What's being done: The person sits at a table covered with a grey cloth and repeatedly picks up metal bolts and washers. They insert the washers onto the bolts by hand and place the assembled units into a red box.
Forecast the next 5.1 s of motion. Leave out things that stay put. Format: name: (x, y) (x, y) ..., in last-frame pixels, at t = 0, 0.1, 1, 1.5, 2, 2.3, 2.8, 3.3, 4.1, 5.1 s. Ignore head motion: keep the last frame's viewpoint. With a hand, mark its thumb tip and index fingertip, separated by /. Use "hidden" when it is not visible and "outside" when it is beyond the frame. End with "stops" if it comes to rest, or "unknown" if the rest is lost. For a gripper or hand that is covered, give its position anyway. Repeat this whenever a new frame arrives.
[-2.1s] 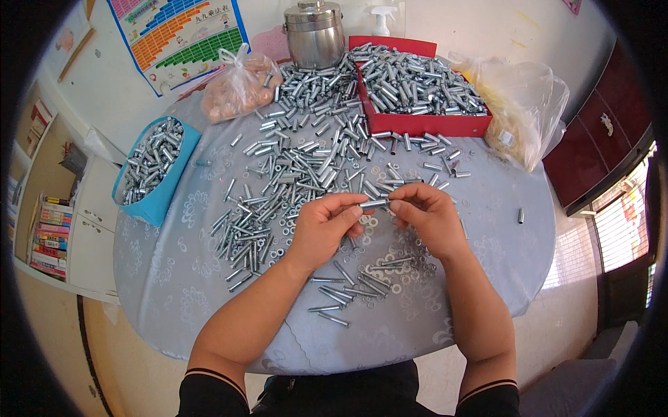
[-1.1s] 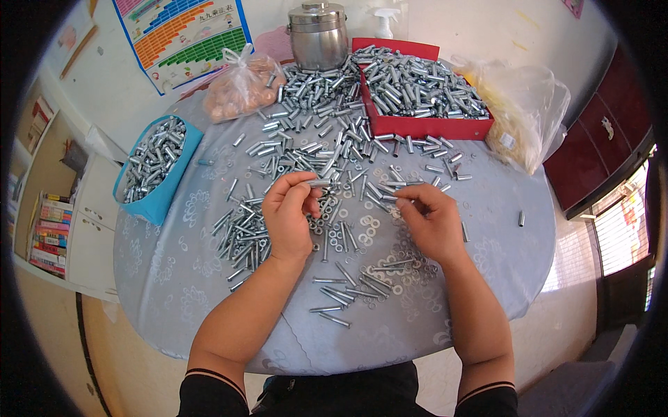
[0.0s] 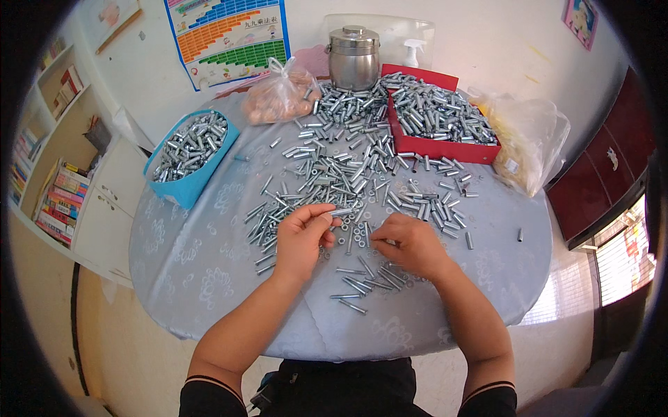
metal bolt with sleeve: (341, 212) (340, 213) (350, 229) (354, 234) (353, 232) (354, 234) (354, 233) (355, 234) (356, 232) (366, 256)
small hex nut: hidden (366, 239) (370, 226) (374, 232) (372, 229) (372, 232) (371, 231) (372, 231) (373, 227) hidden
left hand: (326, 215)/(332, 207) (327, 217)/(333, 210) (336, 235)/(343, 223) (343, 239)/(349, 228) (340, 237)/(347, 226) (342, 239)/(348, 228) (340, 239)/(347, 227) (342, 241)/(349, 228) (344, 240)/(349, 228) (335, 234)/(339, 221)
right hand: (381, 245)/(379, 236) (372, 247)/(372, 238) (372, 234)/(372, 220) (376, 231)/(376, 234) (374, 231)/(373, 230) (372, 237)/(373, 233) (373, 242)/(374, 232) (371, 240)/(370, 229) (373, 234)/(372, 227) (376, 245)/(378, 247)

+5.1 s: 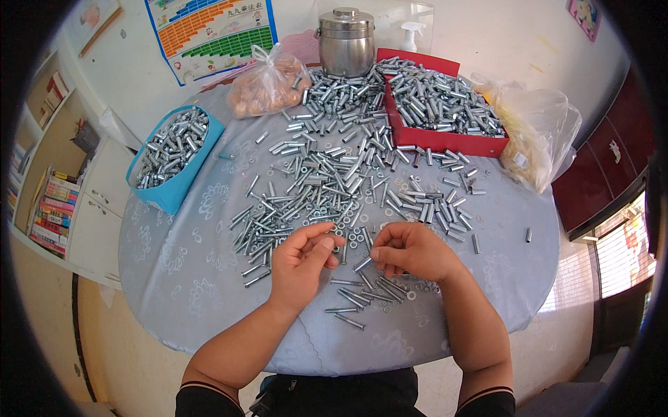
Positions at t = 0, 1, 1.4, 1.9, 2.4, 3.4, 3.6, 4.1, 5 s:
long metal bolt: (344, 248) (344, 248) (344, 248) (345, 254) (338, 244) (349, 235) (348, 235) (349, 242) (344, 233)
shiny metal sleeve: hidden hidden hidden hidden hidden (383, 211) (375, 220) (354, 240) (345, 231)
left hand: (328, 242)/(332, 226) (322, 239)/(327, 224) (323, 240)/(321, 231) (342, 264)/(334, 258) (335, 251)/(330, 246) (335, 246)/(330, 241) (336, 247)/(331, 241) (341, 251)/(339, 237) (333, 243)/(333, 227)
right hand: (375, 253)/(377, 254) (426, 190)/(412, 189) (416, 196)/(406, 197) (413, 200)/(406, 200) (416, 204)/(417, 190) (396, 210)/(392, 201) (387, 218)/(383, 211) (370, 240)/(367, 235) (396, 225)/(396, 218)

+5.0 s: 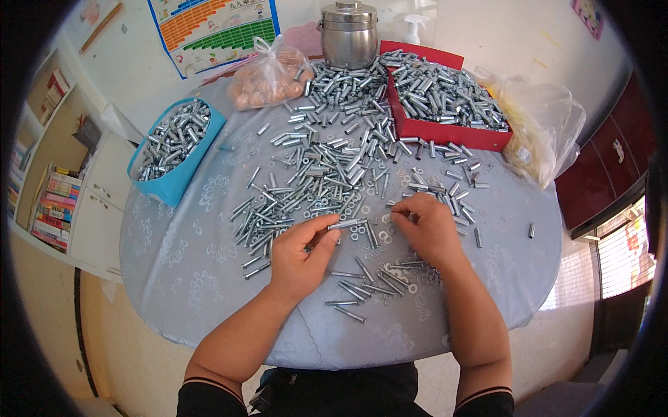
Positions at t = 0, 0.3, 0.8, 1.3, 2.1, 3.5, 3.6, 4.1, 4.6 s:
shiny metal sleeve: (347, 223) (348, 225) (353, 226) stops
flat metal washer: hidden (390, 215) (373, 223) (370, 232) (366, 227) (360, 226) (363, 226) stops
left hand: (334, 235)/(334, 218) (336, 236)/(336, 219) (340, 237)/(340, 222) (345, 241)/(349, 227) (341, 240)/(345, 225) stops
right hand: (398, 217)/(398, 211) (395, 222)/(396, 214) (375, 232)/(377, 223) (372, 236)/(373, 225) (384, 224)/(387, 222) (376, 231)/(375, 224) (376, 231)/(375, 225) (378, 225)/(378, 222) (375, 230)/(374, 222)

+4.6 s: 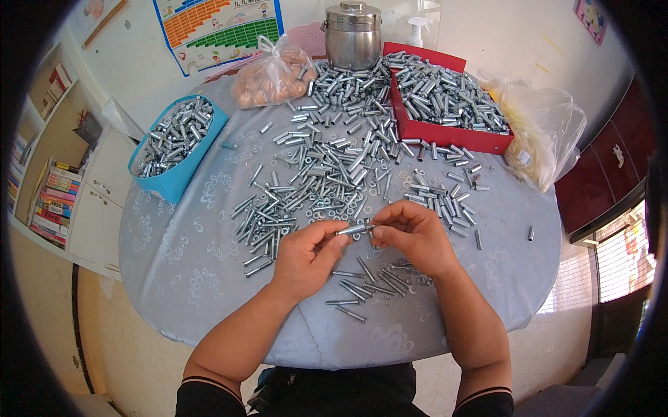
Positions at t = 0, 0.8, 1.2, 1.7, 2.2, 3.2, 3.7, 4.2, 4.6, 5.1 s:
long metal bolt: (353, 229) (335, 216) (339, 219) (346, 226) (350, 229) (351, 231) (352, 232) (351, 233) (352, 234) (364, 229)
shiny metal sleeve: (355, 229) (337, 215) (341, 219) (350, 225) (353, 228) (354, 231) (355, 231) (354, 233) (355, 233) (367, 228)
small hex nut: hidden (356, 228) (356, 226) (369, 221) (372, 225) (374, 227) (373, 229) (371, 229) (371, 228) hidden
left hand: (340, 240)/(345, 228) (329, 227)/(333, 213) (330, 230)/(334, 216) (335, 236)/(340, 223) (340, 240)/(345, 226) (341, 243)/(345, 228) (341, 243)/(345, 228) (341, 243)/(346, 230) (343, 246)/(348, 231) (340, 244)/(338, 216)
right hand: (377, 230)/(376, 222) (370, 241)/(363, 232) (370, 234)/(360, 222) (375, 227)/(369, 215) (387, 207)/(380, 221) (379, 227)/(378, 223) (373, 239)/(373, 234) (374, 235)/(371, 225) (373, 233)/(366, 224) (383, 223)/(379, 222)

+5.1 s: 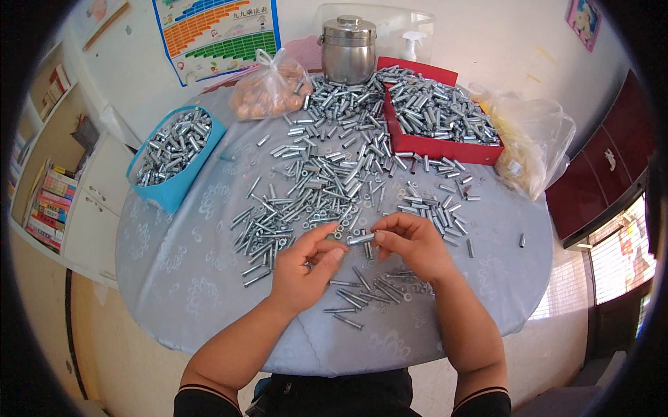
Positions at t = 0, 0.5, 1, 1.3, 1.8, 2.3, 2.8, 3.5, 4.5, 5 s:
long metal bolt: hidden hidden hidden (320, 239) (320, 244) (337, 248) (339, 246) (341, 239) (345, 240) (346, 243)
shiny metal sleeve: hidden hidden hidden hidden hidden hidden hidden (387, 222) (370, 229) (356, 239)
handful of metal sleeves: (430, 211) (430, 211) (430, 211) (430, 211) (430, 211) (421, 213) (371, 236) (370, 225) stops
left hand: (337, 254)/(335, 228) (325, 246)/(324, 222) (305, 229)/(306, 216) (318, 243)/(314, 235) (314, 257)/(309, 249) (327, 256)/(321, 251) (329, 254)/(324, 249) (327, 249)/(324, 242) (331, 250)/(329, 243) (334, 253)/(334, 241)
right hand: (378, 234)/(374, 233) (445, 178)/(431, 159) (403, 205)/(392, 200) (403, 206)/(393, 204) (437, 191)/(428, 190) (440, 200)/(443, 190) (372, 249)/(360, 222) (387, 230)/(382, 204) (381, 228)/(377, 217) (370, 243)/(367, 234)

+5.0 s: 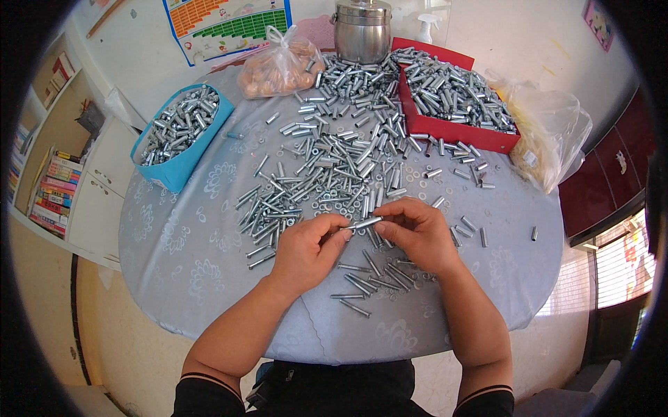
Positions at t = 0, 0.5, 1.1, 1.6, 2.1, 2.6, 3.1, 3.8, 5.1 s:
long metal bolt: (357, 225) (355, 222) (333, 205) (335, 204) (343, 214) (331, 206) (362, 221) (373, 222) (382, 226)
shiny metal sleeve: (367, 222) (361, 222) (337, 204) (338, 203) (346, 213) (335, 205) (365, 221) (375, 221) (385, 225)
left hand: (343, 235)/(344, 223) (343, 232)/(346, 214) (325, 215)/(327, 201) (324, 214)/(325, 200) (333, 223)/(336, 208) (322, 215)/(324, 202) (348, 229)/(352, 215) (363, 229)/(366, 217) (371, 235)/(374, 221)
right hand: (382, 226)/(379, 217) (379, 227)/(377, 219) (375, 240)/(370, 231) (392, 233)/(392, 220) (398, 222)/(396, 214) (403, 210)/(403, 203) (427, 258)/(425, 250) (421, 256)/(428, 245) (421, 241)/(414, 232)

